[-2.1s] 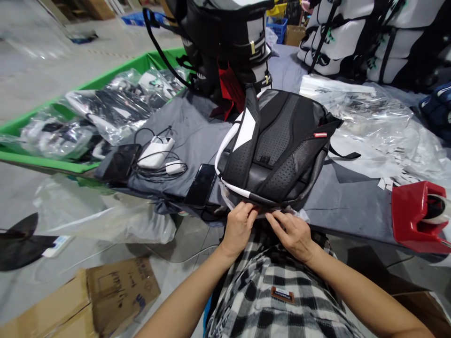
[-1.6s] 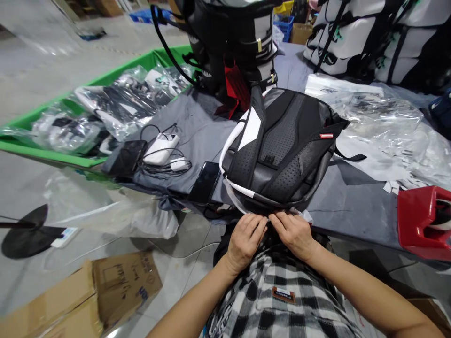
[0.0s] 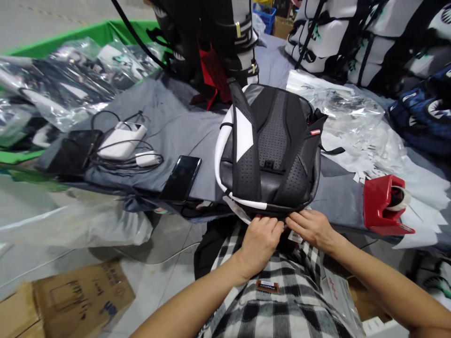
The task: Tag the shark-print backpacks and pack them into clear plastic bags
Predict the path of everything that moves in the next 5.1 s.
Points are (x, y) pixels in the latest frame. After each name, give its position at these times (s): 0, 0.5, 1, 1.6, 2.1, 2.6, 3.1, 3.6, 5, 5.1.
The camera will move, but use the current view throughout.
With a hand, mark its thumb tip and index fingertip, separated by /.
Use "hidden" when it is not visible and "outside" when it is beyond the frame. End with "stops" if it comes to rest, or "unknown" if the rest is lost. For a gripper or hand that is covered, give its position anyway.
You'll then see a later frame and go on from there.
black and white backpack: (271, 150) (273, 151) (276, 151) (275, 153) (274, 157) (280, 170) (275, 174) (273, 168) (284, 156) (279, 170)
left hand: (282, 227)/(280, 229) (288, 230)/(290, 228) (233, 226)/(240, 217) (244, 220)/(247, 222) (244, 222)/(248, 221) (232, 244)/(246, 242) (241, 88)/(232, 93) (217, 96)/(219, 103) unknown
right hand: (291, 223)/(286, 222) (306, 226)/(294, 222) (296, 227)/(287, 222) (299, 225)/(291, 222) (297, 231)/(284, 228) unknown

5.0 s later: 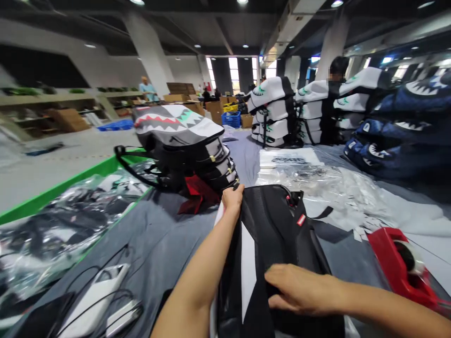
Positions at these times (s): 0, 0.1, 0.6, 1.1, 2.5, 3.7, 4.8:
black and white backpack: (275, 263) (278, 266) (275, 260) (287, 263) (275, 259) (278, 282) (269, 265)
right hand: (269, 293)/(267, 290) (286, 257)/(286, 255) (289, 183)/(293, 185) (306, 194)/(311, 190) (270, 197)/(268, 190) (268, 205)/(266, 199) (266, 201)/(265, 192)

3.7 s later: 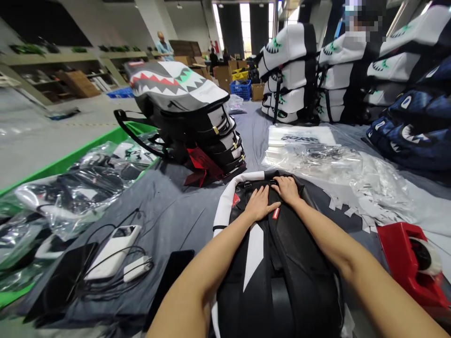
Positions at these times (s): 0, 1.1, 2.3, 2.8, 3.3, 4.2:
black and white backpack: (276, 258) (270, 243) (263, 237) (258, 230) (259, 228) (263, 241)
left hand: (278, 202)/(270, 186) (269, 198)/(264, 184) (259, 186)/(260, 179) (277, 251)/(269, 254) (271, 251)/(271, 251) (274, 251)/(260, 225)
right hand: (273, 185)/(272, 179) (272, 181)/(271, 172) (246, 220)/(248, 220) (254, 210)/(256, 211) (262, 288)/(266, 280) (264, 212)/(259, 201)

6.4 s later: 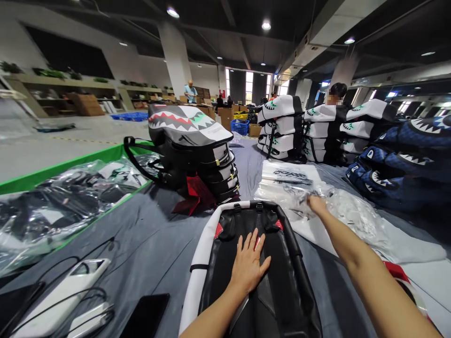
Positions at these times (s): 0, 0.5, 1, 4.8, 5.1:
black and white backpack: (254, 282) (253, 282) (267, 254) stops
clear plastic bag: hidden (288, 187) (261, 198) (265, 292) (266, 272)
left hand: (267, 256)/(265, 235) (271, 224)/(254, 205) (240, 197)/(244, 196) outside (196, 321)/(196, 311)

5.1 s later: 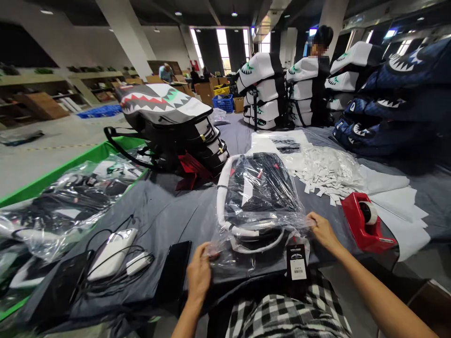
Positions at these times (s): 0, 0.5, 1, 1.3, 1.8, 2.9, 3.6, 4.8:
clear plastic bag: (259, 211) (258, 222) (255, 221) (255, 222) (255, 222) (270, 207) (274, 213) (262, 224)
black hang tag with barcode: (297, 263) (297, 263) (302, 271) (303, 273) (302, 266) (292, 219) hidden hidden
left hand: (212, 245)/(211, 242) (252, 287)/(254, 291) (300, 260)/(295, 260) (304, 276)/(299, 266) (309, 285)/(305, 298) (291, 217)/(295, 208) (302, 199)/(301, 188) (191, 328)/outside
right hand: (309, 220)/(308, 222) (322, 253)/(323, 265) (300, 241)/(298, 241) (313, 269)/(308, 272) (310, 274)/(315, 274) (321, 195)/(311, 196) (339, 249)/(334, 240) (356, 288)/(368, 303)

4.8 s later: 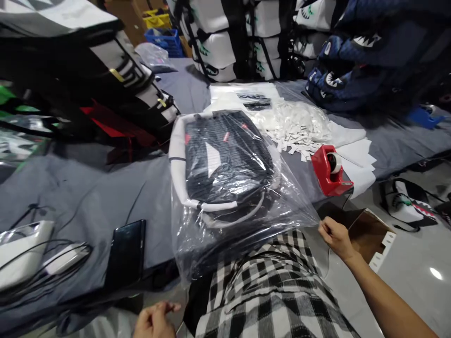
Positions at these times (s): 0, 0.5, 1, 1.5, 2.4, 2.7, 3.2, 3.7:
clear plastic bag: (233, 188) (243, 180) (237, 184) (235, 185) (235, 179) (235, 178) (235, 178) (232, 174)
left hand: (165, 297)/(170, 306) (181, 246)/(187, 251) (160, 253)/(165, 246) (164, 274)/(175, 260) (231, 223)/(227, 215) (235, 213)/(226, 207) (230, 209)/(230, 212) (236, 205)/(232, 210)
right hand: (320, 227)/(329, 235) (299, 197)/(301, 201) (300, 193)/(300, 196) (311, 214)/(303, 211) (303, 180)/(298, 185) (305, 181)/(299, 186) (305, 179)/(300, 184) (305, 178)/(304, 185)

